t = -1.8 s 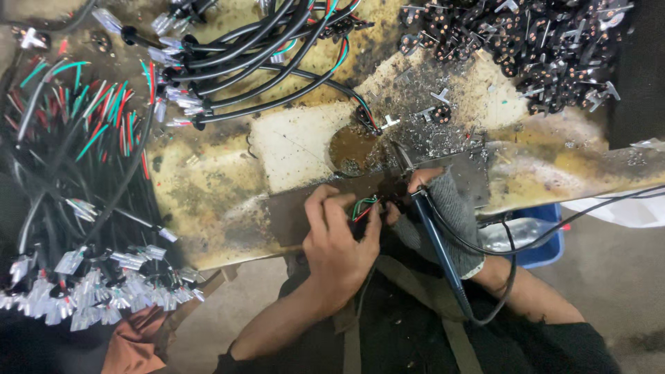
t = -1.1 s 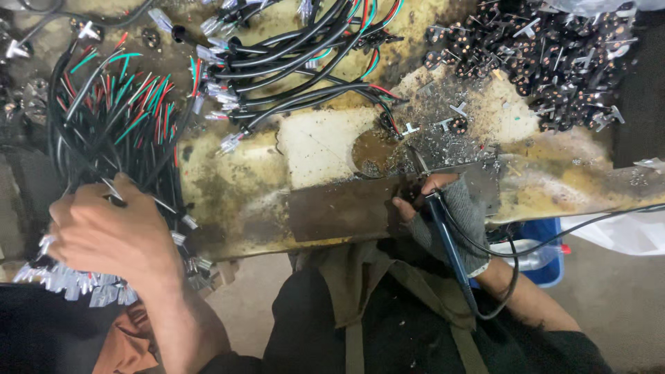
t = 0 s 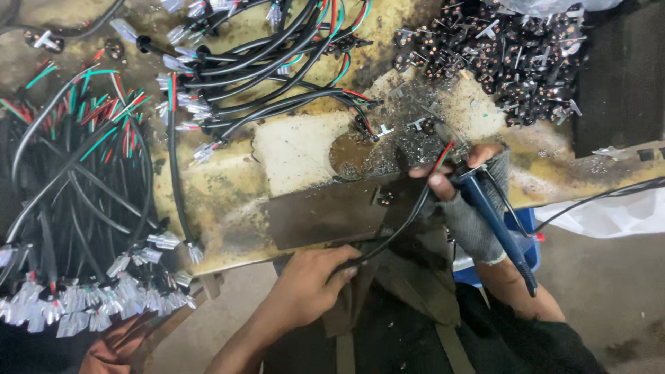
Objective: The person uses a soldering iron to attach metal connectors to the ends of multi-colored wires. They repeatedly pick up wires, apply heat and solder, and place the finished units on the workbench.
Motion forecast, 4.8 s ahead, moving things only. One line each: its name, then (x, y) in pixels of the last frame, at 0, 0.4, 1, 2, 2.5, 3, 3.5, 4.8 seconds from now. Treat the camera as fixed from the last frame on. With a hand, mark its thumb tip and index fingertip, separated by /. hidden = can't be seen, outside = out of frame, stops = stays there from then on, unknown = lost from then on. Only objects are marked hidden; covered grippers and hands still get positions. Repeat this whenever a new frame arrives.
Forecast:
blue soldering iron: (486, 208) (446, 228) (441, 227) (434, 233) (434, 231) (414, 242) (444, 280) (438, 286)
black cable with colored wires: (369, 255) (353, 254) (348, 248) (339, 247) (318, 222) (323, 238) (334, 239) (338, 238)
round black connector with metal tab: (383, 197) (383, 197) (383, 197) (383, 197) (383, 197) (376, 211) (374, 221) (371, 218)
left hand: (355, 269)/(357, 255) (368, 248)/(363, 244) (369, 223)/(369, 212) (366, 222)/(358, 215) (340, 188)/(332, 187) (362, 220)/(350, 222) (370, 223)/(361, 217) (371, 223)/(361, 215)
right hand: (430, 178)/(465, 168) (391, 216)/(417, 193) (386, 215)/(407, 193) (384, 213)/(416, 197) (391, 216)/(416, 198) (383, 241)/(388, 218) (414, 257)/(420, 261) (418, 256)/(420, 259)

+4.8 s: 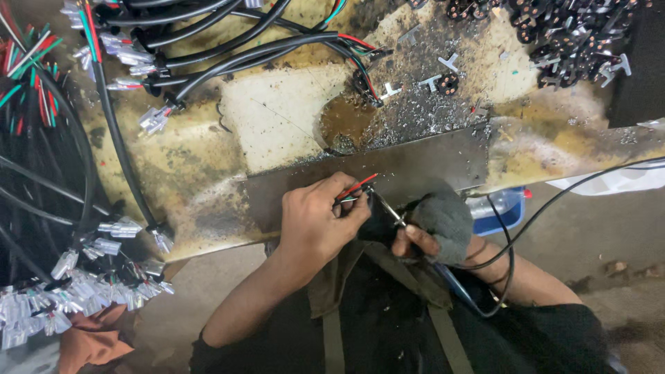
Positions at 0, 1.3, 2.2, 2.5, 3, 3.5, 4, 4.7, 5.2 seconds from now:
blue soldering iron: (434, 262) (433, 213) (403, 225) (408, 223) (434, 227) (440, 249) (439, 253) (452, 246) (447, 252)
black cable with colored wires: (327, 216) (322, 226) (325, 228) (328, 235) (332, 224) stops
left hand: (365, 198)/(354, 190) (362, 199)/(360, 190) (350, 190)/(347, 192) (367, 214)/(368, 209) (359, 193)/(347, 198) (359, 198)/(346, 198) (357, 196)/(344, 201) (358, 198)/(346, 193) (358, 196)/(344, 195)
right hand: (414, 229)/(417, 233) (376, 187)/(385, 184) (381, 212)/(389, 197) (377, 215)/(388, 193) (393, 204)/(411, 186) (400, 225)/(407, 220) (402, 226)/(410, 218) (416, 208)/(422, 213) (397, 213)/(400, 219)

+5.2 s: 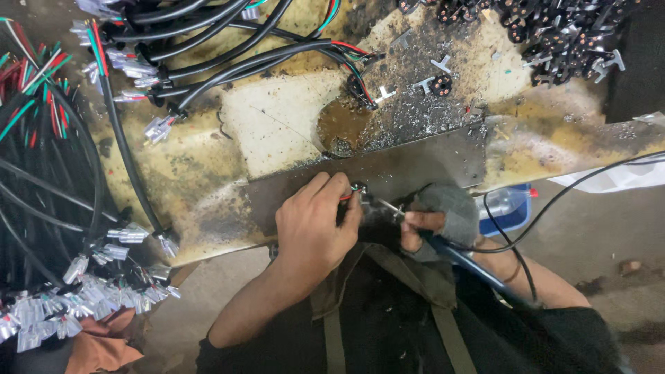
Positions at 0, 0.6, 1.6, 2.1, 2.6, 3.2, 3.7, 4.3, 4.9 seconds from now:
blue soldering iron: (449, 251) (454, 242) (481, 181) (473, 182) (455, 206) (406, 232) (453, 163) (416, 209) (416, 196)
black cable with colored wires: (332, 224) (333, 224) (333, 218) (333, 215) (336, 214) (335, 222) (344, 213) (340, 220) (211, 19)
black cable with colored wires: (120, 140) (120, 140) (120, 140) (120, 140) (120, 140) (120, 140) (120, 140) (120, 140) (115, 105)
round black connector with metal tab: (359, 189) (359, 190) (358, 187) (359, 183) (360, 183) (359, 189) (368, 178) (369, 179) outside
left hand: (357, 197)/(343, 197) (356, 197)/(345, 195) (358, 194)/(344, 194) (358, 191)/(345, 193) (358, 192)/(344, 193) (358, 197)/(345, 195) (367, 187)/(355, 187) (362, 188)/(347, 183) (188, 143)/(124, 109)
right hand: (398, 214)/(401, 220) (412, 204)/(417, 211) (482, 121)/(477, 128) (461, 143)/(446, 123) (446, 175)/(418, 147) (402, 210)/(375, 186) (419, 145)/(438, 109) (400, 167)/(395, 175) (372, 175)/(398, 159)

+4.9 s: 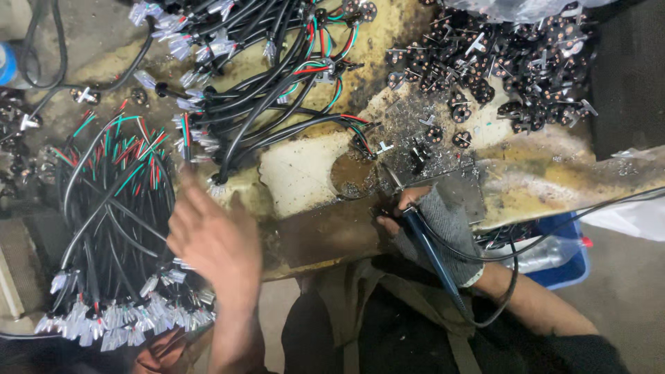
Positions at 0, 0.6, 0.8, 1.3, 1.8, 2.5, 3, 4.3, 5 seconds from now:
blue soldering iron: (424, 239) (473, 232) (465, 239) (453, 247) (451, 247) (452, 241) (447, 247) (451, 298) (467, 292)
black cable with colored wires: (188, 171) (365, 252) (375, 259) (352, 264) (345, 256) (352, 255) (343, 258) (352, 258) (356, 255)
round black connector with metal tab: hidden hidden hidden (382, 212) (382, 212) (382, 212) (382, 212) (383, 229) (382, 228)
left hand: (234, 196)/(193, 174) (368, 263)/(359, 248) (381, 264)/(371, 264) (382, 241)/(377, 243) (365, 224)/(360, 219) (376, 233)/(371, 211) (372, 232)/(364, 226) (379, 235)/(370, 231) (381, 231)/(372, 231)
right hand: (384, 221)/(404, 206) (418, 203)/(448, 187) (415, 223)/(439, 205) (399, 226)/(424, 210) (391, 229)/(419, 208) (398, 221)/(430, 201) (394, 226)/(427, 207) (422, 267)/(423, 265) (435, 266)/(440, 274)

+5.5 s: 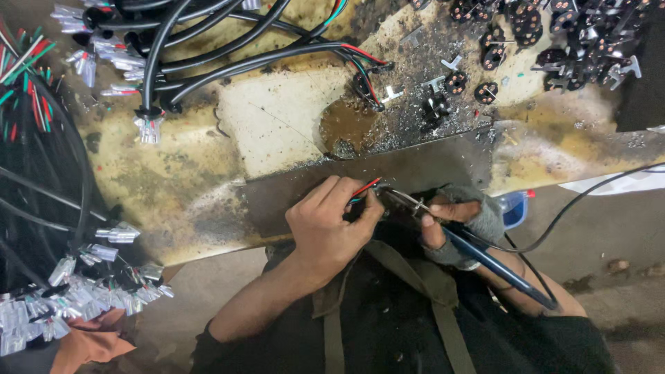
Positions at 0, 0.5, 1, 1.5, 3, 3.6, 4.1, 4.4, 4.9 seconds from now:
blue soldering iron: (462, 244) (431, 239) (425, 208) (432, 208) (407, 233) (431, 236) (442, 254) (430, 258) (443, 259)
black cable with colored wires: (338, 218) (338, 218) (332, 214) (335, 222) (326, 234) (331, 225) stops
round black connector with metal tab: (376, 190) (376, 190) hidden hidden (362, 195) stops
left hand: (372, 192)/(361, 195) (372, 192)/(359, 195) (367, 196)/(357, 187) (364, 195)/(363, 189) (361, 217)/(364, 217) (357, 200)/(346, 199) stops
right hand: (431, 202)/(440, 215) (399, 220)/(432, 206) (376, 193)/(392, 189) (376, 186)/(406, 170) (373, 211)/(384, 208) (395, 209)/(419, 185) (407, 212)/(418, 219) (393, 225)/(401, 236) (402, 223)/(409, 237)

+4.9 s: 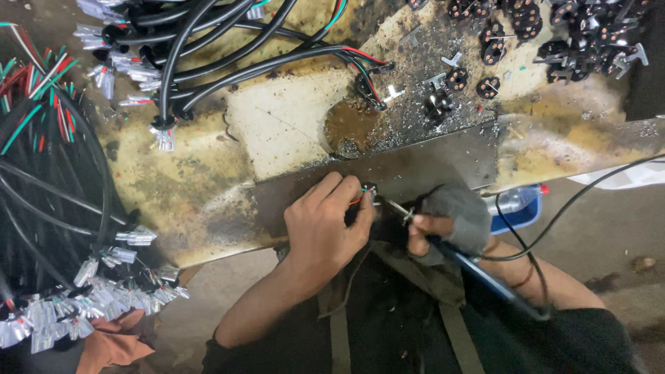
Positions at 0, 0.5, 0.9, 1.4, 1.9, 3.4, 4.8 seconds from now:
blue soldering iron: (454, 256) (450, 253) (444, 251) (488, 195) (518, 143) (497, 179) (438, 207)
right hand: (412, 221)/(419, 235) (411, 223)/(418, 238) (407, 223)/(413, 234) (433, 181)/(438, 155) (471, 112)/(521, 99) (451, 140)/(487, 117) (388, 182)/(421, 164)

